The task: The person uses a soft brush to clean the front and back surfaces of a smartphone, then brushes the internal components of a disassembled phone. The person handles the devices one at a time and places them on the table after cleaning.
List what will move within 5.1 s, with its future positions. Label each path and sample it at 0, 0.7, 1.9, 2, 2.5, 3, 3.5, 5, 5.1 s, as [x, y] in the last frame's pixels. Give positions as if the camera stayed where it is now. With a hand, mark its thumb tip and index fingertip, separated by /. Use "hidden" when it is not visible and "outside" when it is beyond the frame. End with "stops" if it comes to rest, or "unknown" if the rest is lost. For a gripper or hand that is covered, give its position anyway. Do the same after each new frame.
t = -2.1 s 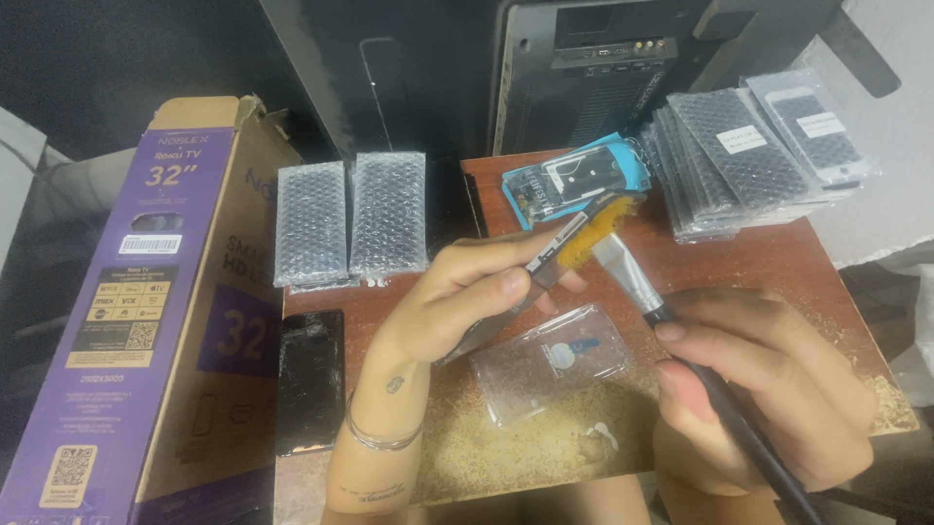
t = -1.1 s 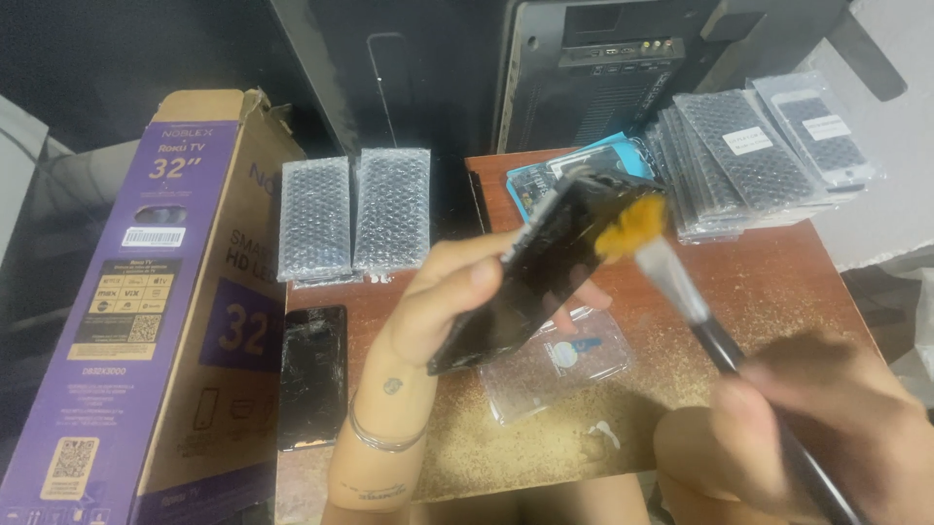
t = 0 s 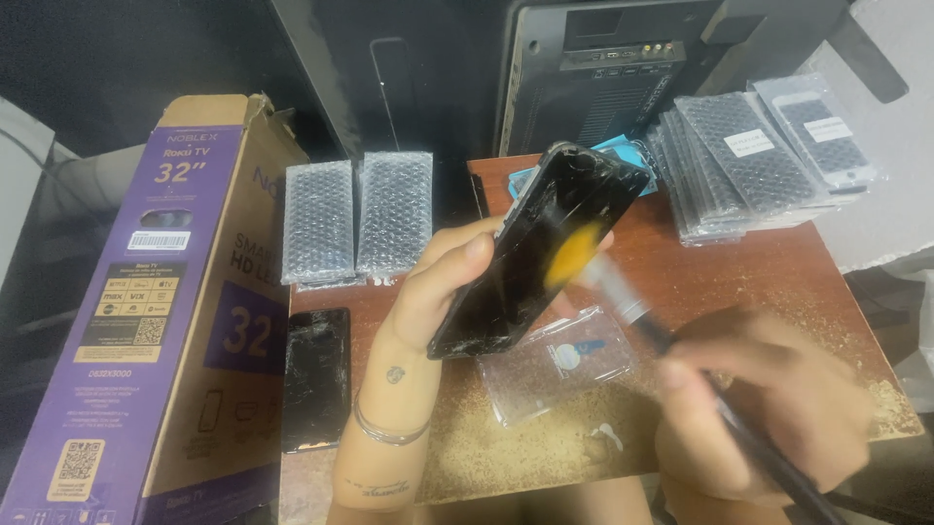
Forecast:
black-handled brush with yellow bristles: [698, 379] [734, 354] [691, 349] [642, 396] [644, 384] [629, 399] [668, 372] [745, 352] [741, 352]
cracked phone screen with exposed metal back: [537, 251] [559, 274] [539, 266] [540, 247] [528, 233] [517, 227] [516, 223] [551, 273] [546, 270]
left hand: [489, 246]/[570, 244] [547, 254]/[608, 258] [529, 232]/[589, 236] [521, 223]/[582, 228] [507, 206]/[572, 214] [484, 197]/[567, 198] [474, 194]/[553, 189] [551, 254]/[594, 241] [547, 247]/[589, 242]
right hand: [665, 351]/[675, 356] [697, 336]/[721, 335] [642, 328]/[668, 329] [584, 371]/[597, 370] [589, 357]/[591, 351] [579, 379]/[575, 371] [613, 334]/[611, 337] [690, 299]/[693, 294] [688, 303]/[687, 295]

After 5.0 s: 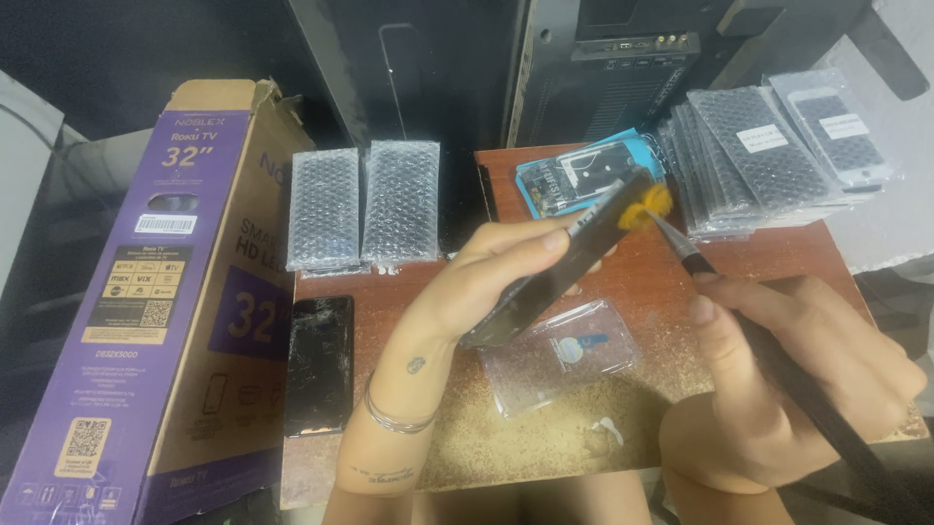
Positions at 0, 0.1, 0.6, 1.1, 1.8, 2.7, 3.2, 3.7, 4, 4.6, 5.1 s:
black-handled brush with yellow bristles: [762, 344] [758, 344] [735, 360] [806, 347] [730, 388] [760, 343] [754, 347] [756, 345] [755, 367] [755, 350] [732, 362]
cracked phone screen with exposed metal back: [562, 262] [557, 260] [558, 267] [557, 267] [563, 263] [562, 256] [558, 249] [559, 244] [558, 243] [550, 236] [550, 236]
left hand: [563, 242]/[606, 231] [558, 235]/[601, 232] [551, 234]/[596, 253] [555, 247]/[603, 248] [554, 241]/[602, 260] [554, 234]/[598, 246] [548, 230]/[596, 244] [540, 226]/[592, 240] [533, 225]/[581, 248] [531, 220]/[586, 234] [530, 218]/[585, 229]
right hand: [707, 289]/[709, 285] [704, 293]/[703, 285] [682, 310]/[684, 296] [766, 301]/[743, 310] [689, 363]/[670, 331] [702, 320]/[698, 304] [687, 318]/[685, 296] [695, 309]/[691, 287] [686, 324]/[688, 309] [690, 300]/[682, 278] [666, 306]/[656, 294]

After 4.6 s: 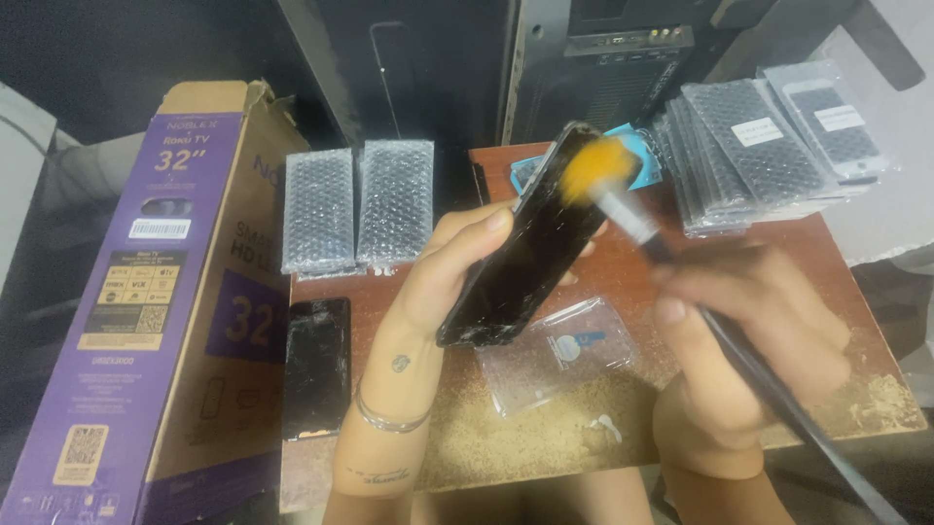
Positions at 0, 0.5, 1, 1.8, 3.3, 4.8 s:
black-handled brush with yellow bristles: [737, 350] [714, 362] [691, 337] [642, 400] [630, 411] [793, 364]
cracked phone screen with exposed metal back: [534, 238] [534, 238] [505, 228] [507, 206] [554, 242] [498, 229]
left hand: [514, 223]/[571, 235] [514, 220]/[570, 231] [479, 211]/[545, 208] [458, 184]/[550, 166] [529, 224]/[586, 237] [447, 194]/[539, 174]
right hand: [672, 301]/[665, 279] [649, 307]/[639, 295] [633, 278]/[634, 262] [581, 365]/[574, 363] [568, 386]/[566, 383] [764, 319]/[726, 287]

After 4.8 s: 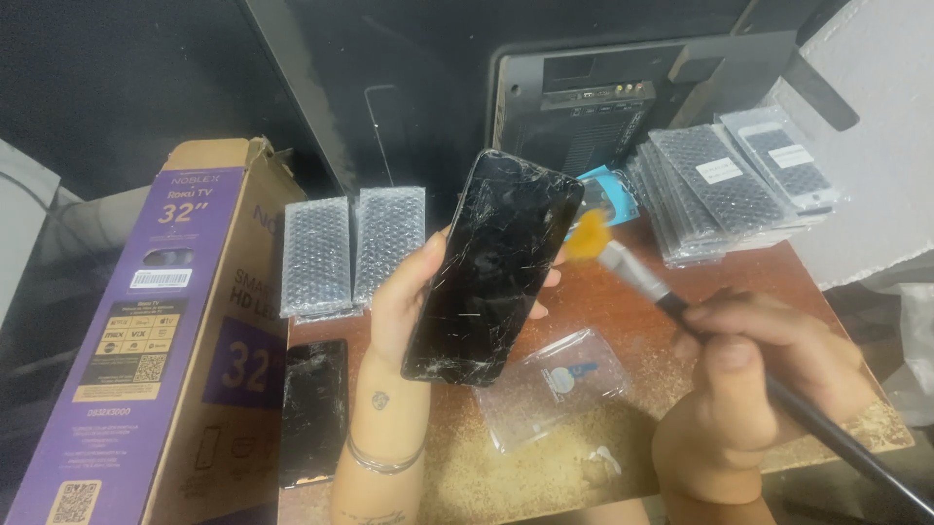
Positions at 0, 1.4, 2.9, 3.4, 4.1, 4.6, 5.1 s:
black-handled brush with yellow bristles: [759, 379] [695, 403] [742, 390] [731, 399] [725, 393] [655, 389] [643, 444]
cracked phone screen with exposed metal back: [492, 268] [529, 284] [524, 279] [538, 285] [489, 316] [512, 341] [489, 329]
left hand: [445, 239]/[526, 218] [521, 274]/[561, 245] [508, 268]/[558, 274] [511, 267]/[558, 288] [451, 302]/[525, 267] [533, 357]/[535, 316] [513, 334]/[510, 303]
right hand: [728, 339]/[697, 313] [646, 351]/[632, 356] [679, 314]/[671, 339] [666, 346]/[656, 356] [689, 303]/[684, 300] [609, 345]/[612, 321] [575, 370]/[577, 365]

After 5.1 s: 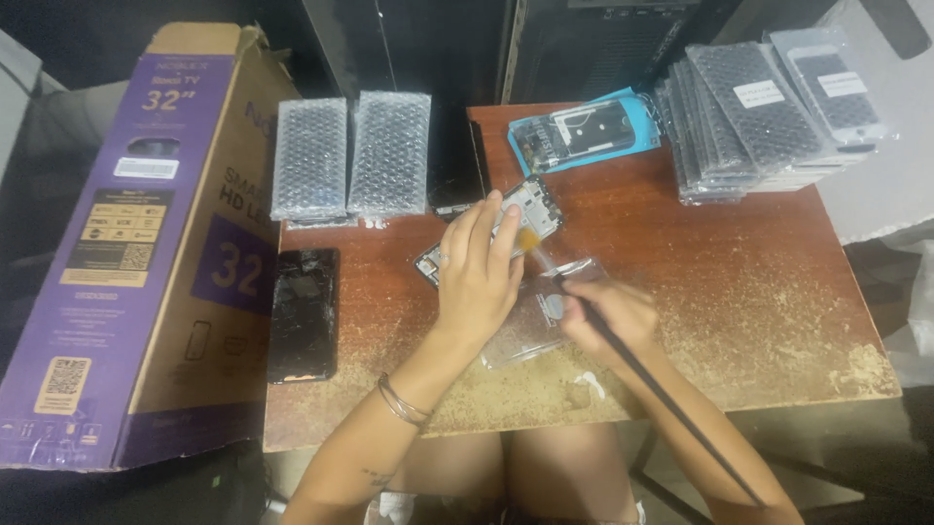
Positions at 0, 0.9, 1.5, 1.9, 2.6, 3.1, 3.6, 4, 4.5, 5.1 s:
black-handled brush with yellow bristles: [635, 365] [666, 304] [689, 239] [646, 284] [650, 347] [642, 327] [640, 328] [652, 363] [613, 346] [603, 349]
cracked phone screen with exposed metal back: [489, 236] [525, 255] [501, 276] [479, 260] [480, 248] [489, 248] [495, 251] [485, 241] [478, 239] [453, 228]
left hand: [514, 247]/[514, 207] [552, 279]/[550, 233] [456, 282]/[529, 248] [440, 284]/[512, 255] [457, 263]/[511, 244] [471, 268]/[514, 253] [466, 262]/[518, 253] [453, 255]/[513, 239] [445, 250]/[507, 232] [432, 276]/[478, 206]
right hand: [575, 289]/[578, 285] [592, 251]/[616, 223] [563, 208]/[593, 158] [605, 230]/[593, 215] [589, 282]/[551, 290] [587, 270]/[549, 281] [588, 279]/[559, 294] [542, 302]/[536, 326] [562, 297]/[555, 316] [559, 320]/[541, 343]

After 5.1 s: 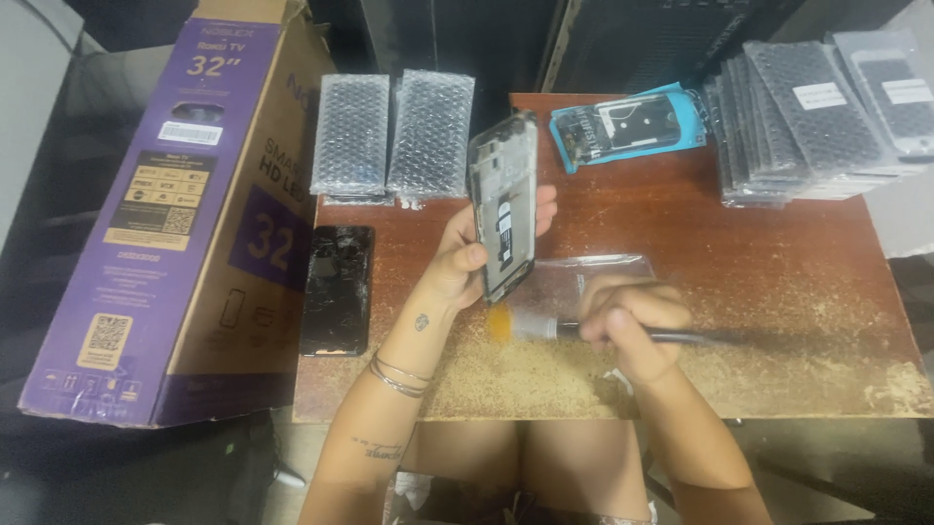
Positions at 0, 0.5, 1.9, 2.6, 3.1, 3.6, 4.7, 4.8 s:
black-handled brush with yellow bristles: [657, 335] [649, 331] [672, 337] [688, 345] [718, 348] [704, 374] [715, 331] [723, 328]
cracked phone screen with exposed metal back: [504, 206] [463, 192] [526, 227] [528, 231] [544, 246] [539, 248] [545, 249] [549, 249]
left hand: [481, 252]/[527, 186] [446, 238]/[491, 155] [497, 251]/[555, 207] [491, 230]/[568, 233] [504, 257]/[573, 252] [496, 273]/[563, 254] [523, 272]/[573, 239] [526, 274]/[574, 236]
right hand: [615, 303]/[588, 327] [613, 288]/[594, 306] [627, 279]/[606, 281] [616, 309]/[597, 319] [675, 297]/[644, 296] [646, 318]/[623, 318] [684, 262]/[648, 281] [698, 255]/[663, 270]

